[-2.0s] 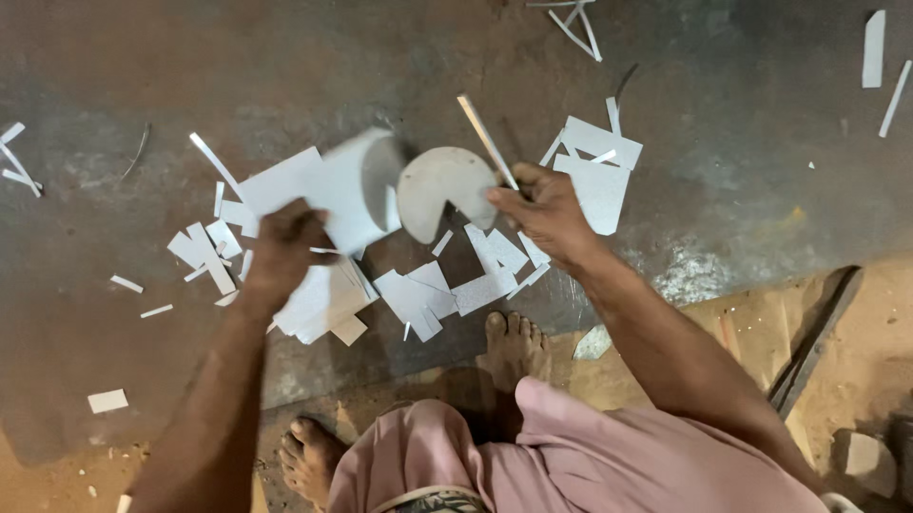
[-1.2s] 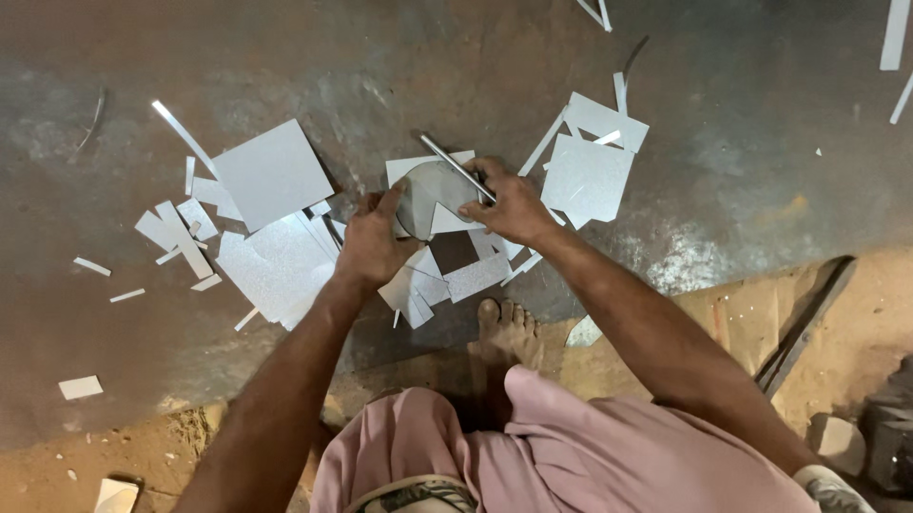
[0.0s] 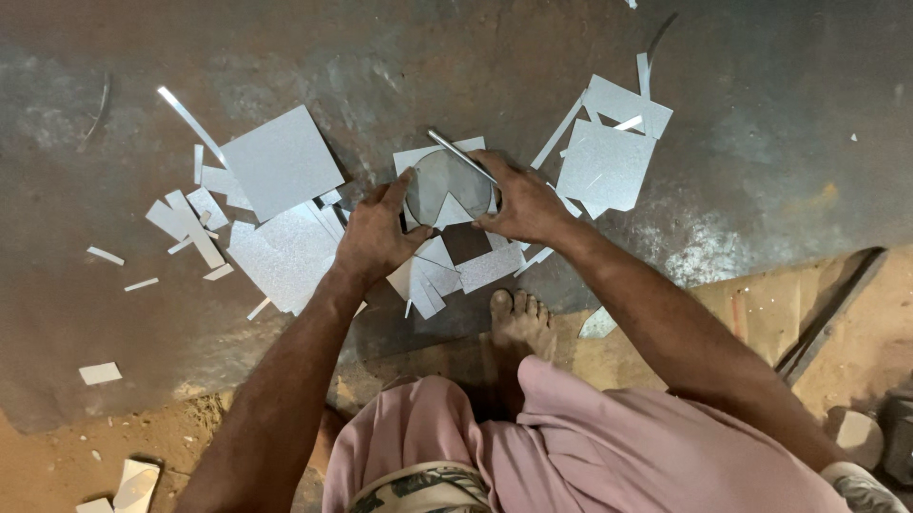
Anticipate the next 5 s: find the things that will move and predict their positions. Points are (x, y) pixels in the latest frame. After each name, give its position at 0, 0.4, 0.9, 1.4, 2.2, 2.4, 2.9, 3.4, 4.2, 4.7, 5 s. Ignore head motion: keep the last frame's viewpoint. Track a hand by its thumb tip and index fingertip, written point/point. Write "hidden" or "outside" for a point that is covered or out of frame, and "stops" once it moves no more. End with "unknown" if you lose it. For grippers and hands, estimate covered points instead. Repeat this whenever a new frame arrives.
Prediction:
round notched metal template: (449, 187) (438, 183) (437, 184) (424, 167) (429, 167) stops
long metal scribe: (462, 157) (449, 153) (443, 155) (439, 152) (406, 173) (387, 176) (402, 118) (532, 236) (509, 203) (487, 283) (480, 255)
left hand: (431, 234)/(405, 170) (421, 229)/(397, 165) (420, 227)/(396, 164) (453, 213)/(449, 192) (475, 222)/(466, 188) (476, 226)/(467, 199) (471, 226)/(465, 182) (471, 218)/(466, 178) (426, 207)/(446, 182) (429, 187)/(461, 175) (424, 194)/(459, 175)
right hand: (476, 228)/(471, 154) (465, 222)/(458, 148) (469, 219)/(462, 151) (484, 215)/(464, 153) (404, 209)/(393, 207) (402, 206)/(395, 207) (396, 160)/(388, 160) (491, 204)/(492, 193) (481, 185)/(495, 200) (465, 277)/(459, 267) (459, 251)/(456, 241)

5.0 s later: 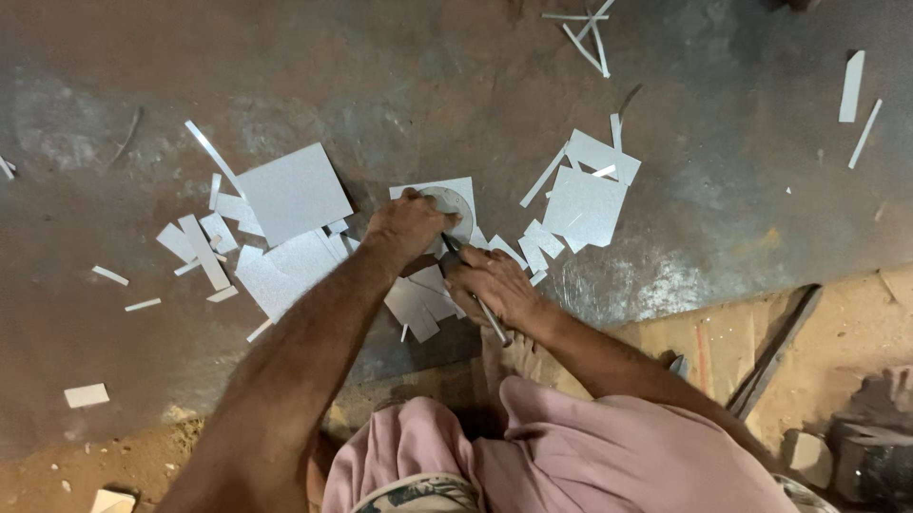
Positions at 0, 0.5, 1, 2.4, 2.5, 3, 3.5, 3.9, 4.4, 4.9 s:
long metal scribe: (476, 292) (463, 297) (475, 324) (514, 218) (513, 267) (524, 221) (511, 213) (519, 213) (507, 202) (509, 196)
left hand: (425, 234)/(456, 219) (427, 224)/(458, 220) (428, 229)/(455, 218) (459, 259)/(457, 214) stops
right hand: (457, 288)/(454, 278) (439, 289)/(445, 289) (448, 330)/(434, 315) (475, 200)/(479, 196) (484, 238)/(486, 230) (482, 204)/(472, 198) (476, 198)/(471, 193) (479, 199)/(473, 194) (469, 192)/(472, 191) (470, 190)/(471, 188)

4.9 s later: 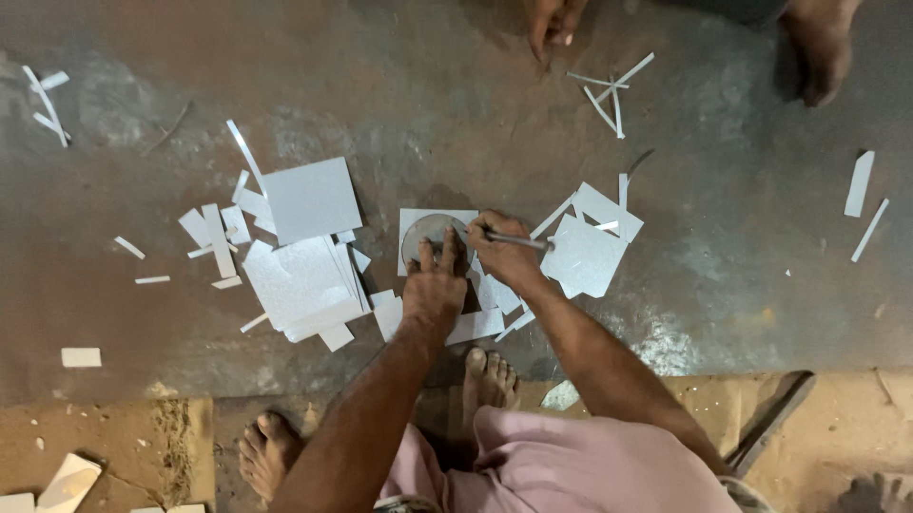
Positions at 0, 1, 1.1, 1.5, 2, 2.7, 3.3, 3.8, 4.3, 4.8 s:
round notched metal template: (435, 239) (435, 239) (435, 239) (435, 239) (469, 243) (596, 217) (451, 235) (438, 243) stops
long metal scribe: (509, 238) (469, 225) (464, 227) (537, 156) (491, 206) (657, 207) (482, 211) (459, 230) stops
square metal sheet: (437, 242) (437, 242) (437, 242) (437, 242) (458, 249) (584, 261) stops
square metal sheet: (312, 201) (312, 201) (312, 201) (312, 201) (312, 201) (353, 200) (448, 234) (438, 243) stops
left hand: (453, 288)/(456, 257) (459, 298)/(460, 264) (460, 293)/(461, 258) (443, 286)/(448, 249) (404, 256)/(390, 221) (320, 213)/(324, 210) (421, 263)/(426, 248) (419, 288)/(401, 229) (417, 288)/(401, 233) (414, 285)/(398, 236)
right hand: (473, 226)/(474, 225) (425, 221)/(430, 216) (425, 226)/(429, 220) (517, 179)/(503, 194) (494, 259)/(499, 239) (627, 254)/(628, 242) (471, 275)/(492, 222) (456, 287)/(472, 231) stops

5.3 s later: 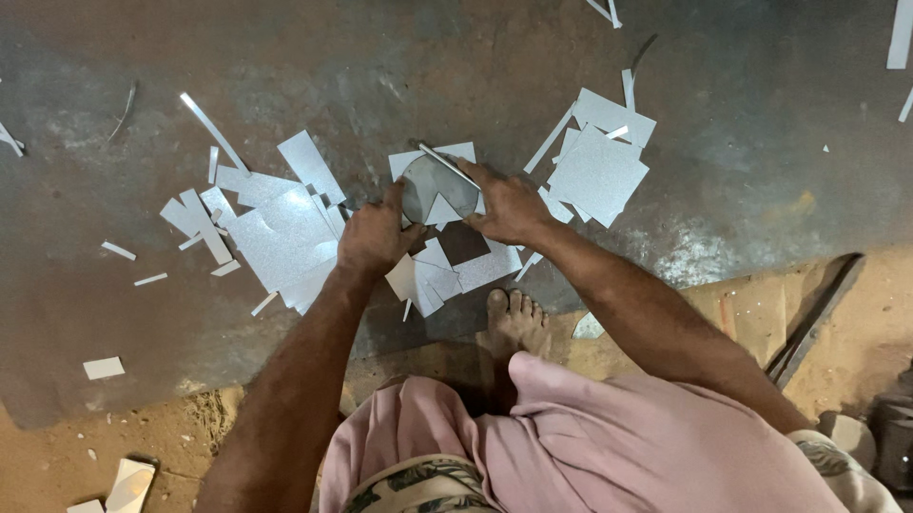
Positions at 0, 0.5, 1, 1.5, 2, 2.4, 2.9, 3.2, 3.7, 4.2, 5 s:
long metal scribe: (451, 167) (447, 163) (622, 76) (415, 168) (393, 175) (445, 98) (524, 238) (566, 195) (510, 249) (484, 261) (460, 269)
left hand: (418, 230)/(396, 182) (440, 216)/(435, 185) (466, 218)/(461, 183) (482, 216)/(476, 190) (482, 221)/(476, 198) (476, 216)/(468, 176) (470, 231)/(469, 183) (444, 208)/(443, 200) (420, 218)/(445, 195) (434, 192)/(461, 187) (432, 194)/(465, 190)
right hand: (468, 222)/(462, 155) (470, 221)/(462, 154) (538, 80)/(528, 101) (412, 206)/(399, 206) (408, 200)/(398, 206) (417, 151)/(413, 148) (486, 209)/(491, 198) (506, 178)/(503, 172) (485, 231)/(487, 229) (460, 254)/(454, 241) (434, 248)/(438, 242)

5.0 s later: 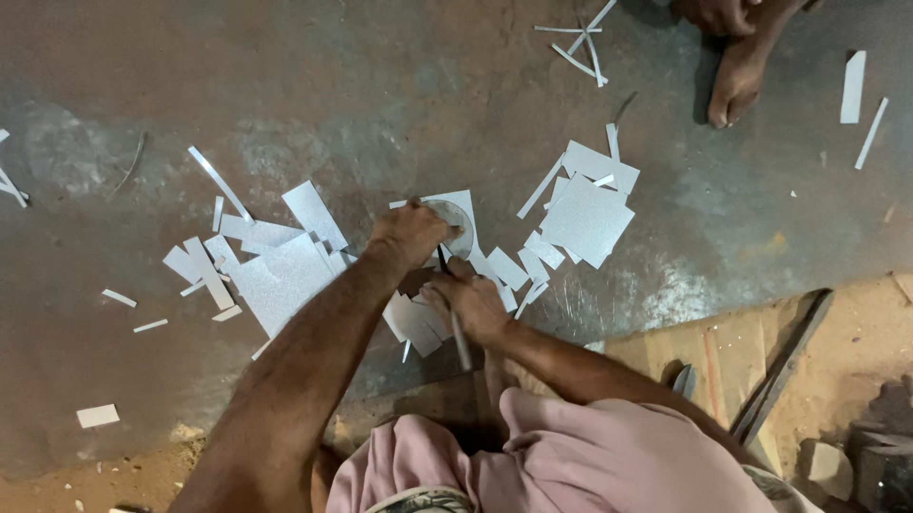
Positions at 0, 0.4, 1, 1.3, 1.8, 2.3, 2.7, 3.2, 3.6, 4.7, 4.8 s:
long metal scribe: (455, 313) (475, 336) (420, 217) (400, 220) (499, 194) (517, 270) (527, 228) (524, 234) (513, 225) (471, 211) (476, 210)
left hand: (427, 240)/(458, 235) (438, 238)/(455, 229) (475, 273)/(465, 239) (474, 269)/(467, 241) (470, 275)/(465, 230) (461, 268)/(460, 226) (459, 276)/(457, 234) (463, 270)/(458, 234) (464, 270)/(460, 241) (474, 269)/(466, 245) (473, 272)/(467, 244)
right hand: (430, 294)/(433, 287) (431, 328)/(442, 325) (413, 257)/(406, 254) (411, 255)/(407, 254) (457, 194)/(460, 191) (492, 260)/(492, 255) (480, 214)/(474, 210) (477, 216)/(474, 213) (469, 208)/(474, 206) (427, 219)/(427, 210) (427, 218)/(428, 209)

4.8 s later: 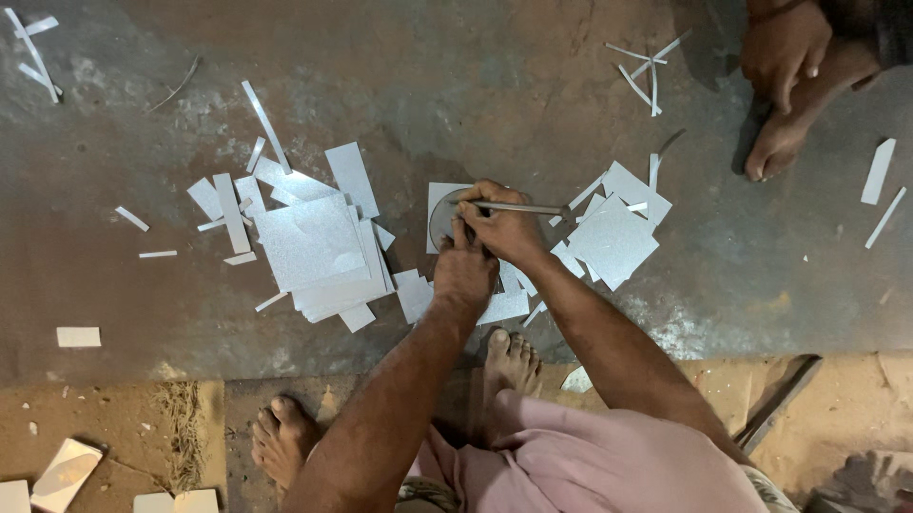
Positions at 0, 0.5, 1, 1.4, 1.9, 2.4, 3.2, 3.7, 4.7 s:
round notched metal template: (447, 218) (447, 218) (447, 218) (447, 218) (569, 204) (624, 201) (486, 216) (468, 224) (859, 220)
long metal scribe: (514, 208) (499, 197) (503, 197) (545, 180) (633, 190) (696, 201) (528, 178) (505, 204) outside
square metal sheet: (461, 219) (461, 219) (461, 219) (461, 219) (547, 225) (609, 246) stops
square metal sheet: (311, 241) (311, 241) (311, 241) (311, 241) (307, 212) (307, 192) (495, 222) (481, 229) outside
left hand: (491, 270)/(489, 242) (485, 279)/(488, 244) (476, 278)/(483, 248) (455, 249)/(441, 209) (332, 236)/(271, 196) (282, 193)/(282, 187) (464, 244)/(453, 194) (461, 266)/(457, 206) (798, 355)/outside
right hand: (464, 206)/(465, 198) (455, 201)/(459, 196) (461, 192)/(464, 193) (519, 209)/(516, 203) (600, 221)/(608, 216) (663, 229)/(658, 240) (530, 215)/(542, 201) (501, 275)/(519, 211) outside

